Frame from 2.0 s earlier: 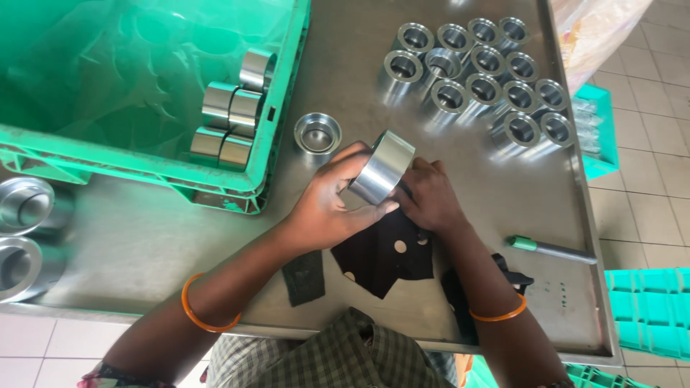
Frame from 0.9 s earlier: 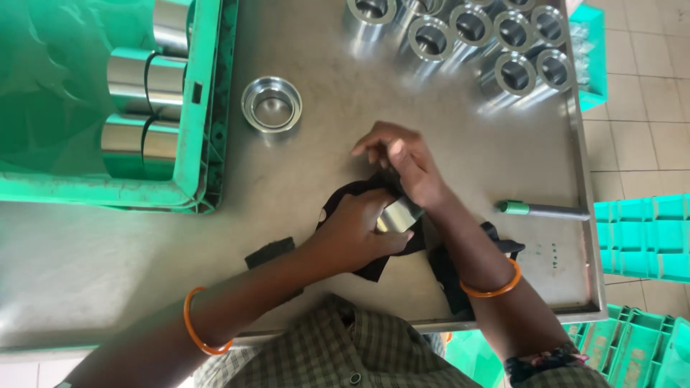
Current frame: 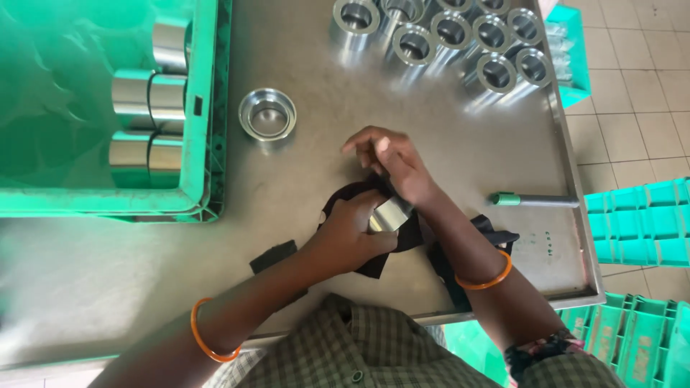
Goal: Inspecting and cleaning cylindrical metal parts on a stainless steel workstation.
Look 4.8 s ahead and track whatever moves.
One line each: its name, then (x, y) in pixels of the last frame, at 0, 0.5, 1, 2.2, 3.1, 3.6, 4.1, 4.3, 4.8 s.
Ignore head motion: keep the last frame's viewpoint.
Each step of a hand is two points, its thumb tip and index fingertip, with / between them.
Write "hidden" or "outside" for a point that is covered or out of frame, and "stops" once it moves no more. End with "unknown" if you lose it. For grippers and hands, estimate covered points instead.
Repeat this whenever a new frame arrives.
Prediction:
shiny steel ring: (389, 216) (388, 216) (388, 221) (345, 161) outside outside hidden hidden hidden
shiny steel ring: (356, 19) (356, 19) (356, 19) (356, 19) (356, 19) (356, 19) (356, 19) (356, 19) (368, 67)
dark abrasive sheet: (379, 178) hidden hidden (414, 180) hidden hidden hidden (380, 181) (416, 187)
left hand: (393, 238)/(391, 211) (393, 237)/(393, 204) (393, 242)/(392, 210) (348, 214)/(349, 173) outside outside outside (321, 47)/(344, 21) (353, 84)/(348, 76)
right hand: (384, 141)/(348, 154) (375, 143)/(344, 156) (362, 158)/(339, 152) (359, 183)/(338, 167) (348, 204)/(337, 182) (349, 192)/(344, 172) (357, 171)/(350, 162) (368, 168)/(360, 158) (390, 144)/(387, 129)

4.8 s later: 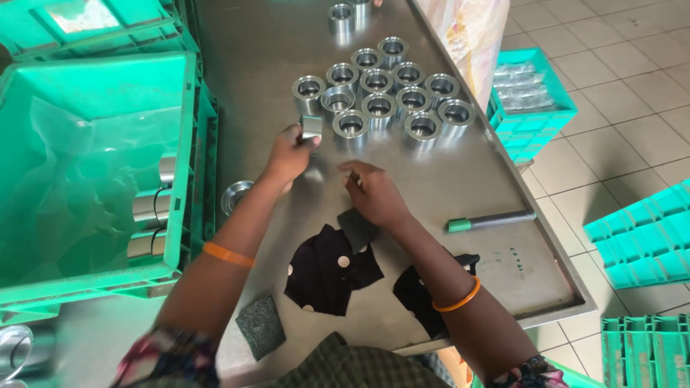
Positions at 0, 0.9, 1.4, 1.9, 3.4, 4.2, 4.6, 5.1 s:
shiny steel ring: (310, 131) (305, 210) (307, 208) (283, 200) (287, 222) (258, 208) stops
shiny steel ring: (350, 128) (350, 128) (350, 128) (350, 128) (350, 128) (343, 190) (314, 211) (305, 211)
left hand: (315, 146)/(311, 141) (318, 244)/(315, 221) (317, 242)/(316, 218) (251, 197)/(287, 191) (294, 215)/(292, 195) (298, 215)/(297, 198) (318, 244)/(316, 224) (306, 240)/(304, 217)
right hand: (343, 183)/(339, 172) (329, 206)/(303, 184) (320, 221)/(298, 190) (306, 212)/(302, 182) (360, 159)/(368, 118) (349, 190)/(344, 166) (322, 215)/(301, 197) (328, 208)/(304, 187)

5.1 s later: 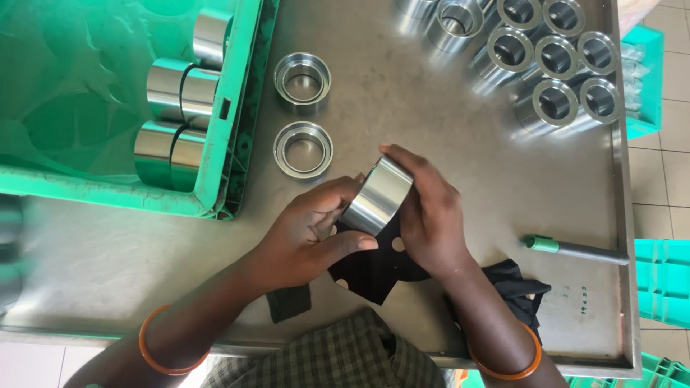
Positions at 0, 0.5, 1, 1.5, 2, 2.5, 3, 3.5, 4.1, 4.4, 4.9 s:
shiny steel ring: (303, 150) (303, 150) (303, 150) (303, 150) (303, 150) (303, 150) (303, 150) (303, 150) (308, 134) (306, 133) (326, 132)
shiny steel ring: (377, 197) (379, 212) (394, 221) (344, 192) (327, 247) (195, 96) (174, 1) (177, 16) (189, 60) stops
left hand: (371, 244)/(377, 210) (372, 262)/(376, 227) (385, 267)/(391, 238) (296, 153)/(344, 158) (297, 169)/(359, 163) outside/(188, 4) outside (290, 117)/(281, 42) (339, 159)/(312, 102) (325, 164)/(312, 142) (322, 100)/(318, 77)
right hand: (398, 195)/(380, 157) (392, 191)/(385, 155) (391, 212)/(383, 175) (371, 204)/(370, 169) (349, 259)/(353, 207) (391, 232)/(378, 201) (417, 166)/(414, 154) (405, 182)/(398, 167) (463, 155)/(469, 140) (479, 154)/(490, 133) (464, 161)/(478, 137)

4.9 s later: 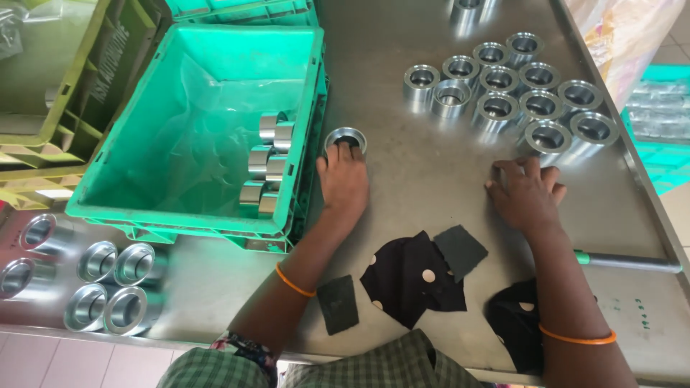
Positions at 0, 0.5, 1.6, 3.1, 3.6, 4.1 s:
shiny steel ring: (345, 144) (382, 195) (276, 112) (299, 118) stops
shiny steel ring: (362, 179) (375, 173) (261, 111) (284, 120) stops
shiny steel ring: (546, 139) (546, 139) (546, 139) (448, 194) (424, 218) (425, 217)
left hand: (360, 163)/(355, 149) (391, 187)/(382, 181) (284, 89)/(276, 93) (416, 233)/(417, 216) (431, 254)/(431, 236) (430, 255)/(429, 237)
right hand: (490, 186)/(497, 165) (491, 183)/(501, 163) (502, 219)/(515, 194) (460, 199)/(459, 179) (427, 222)/(413, 194) (425, 221)/(416, 193)

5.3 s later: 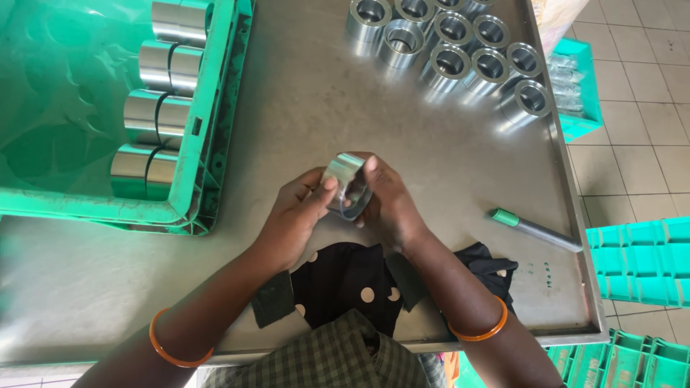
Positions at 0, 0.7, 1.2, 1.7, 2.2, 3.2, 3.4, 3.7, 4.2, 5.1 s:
shiny steel ring: (347, 185) (311, 191) (303, 196) (303, 166) (299, 112) stops
shiny steel ring: (529, 101) (529, 101) (529, 101) (529, 101) (529, 101) (437, 131) (362, 169) (363, 175) (360, 183) (339, 175)
black polka-dot cloth: (345, 285) (345, 285) (345, 285) (345, 287) (366, 244) (354, 260) stops
left hand: (326, 177)/(347, 184) (270, 153)/(329, 152) (290, 164)/(308, 129) (325, 191)/(324, 153) (367, 227)/(368, 189) (347, 195)/(334, 151) (348, 186)/(351, 162) (364, 215)/(367, 194) (362, 218)/(367, 190) (308, 160)/(336, 166)
right hand: (369, 160)/(343, 158) (349, 222)/(340, 197) (315, 278)/(313, 245) (341, 279)/(334, 263) (466, 142)/(494, 114) (451, 141)/(452, 120) (376, 168)/(373, 133) (362, 182)/(347, 152) (371, 170)/(353, 139) (353, 179)/(341, 160)

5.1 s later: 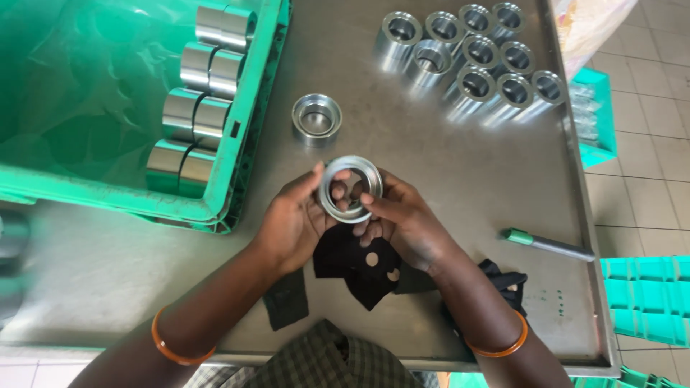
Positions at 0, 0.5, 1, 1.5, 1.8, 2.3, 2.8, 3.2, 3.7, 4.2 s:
shiny steel ring: (350, 189) (321, 196) (308, 208) (319, 211) (307, 185) (288, 161) stops
shiny steel ring: (430, 60) (430, 60) (430, 60) (430, 60) (430, 60) (406, 110) (340, 205) (366, 216) (373, 208) (370, 212)
left hand: (320, 173)/(348, 180) (282, 151)/(342, 158) (289, 167)/(318, 131) (347, 224)/(335, 184) (331, 208)/(323, 179) (320, 196)/(330, 168) (350, 204)/(361, 198) (370, 247)/(378, 226) stops
right hand: (365, 194)/(353, 174) (352, 238)/(344, 212) (333, 273)/(315, 244) (367, 209)/(361, 217) (409, 143)/(409, 135) (391, 129)/(405, 110) (372, 192)/(360, 167) (370, 205)/(363, 170) stops

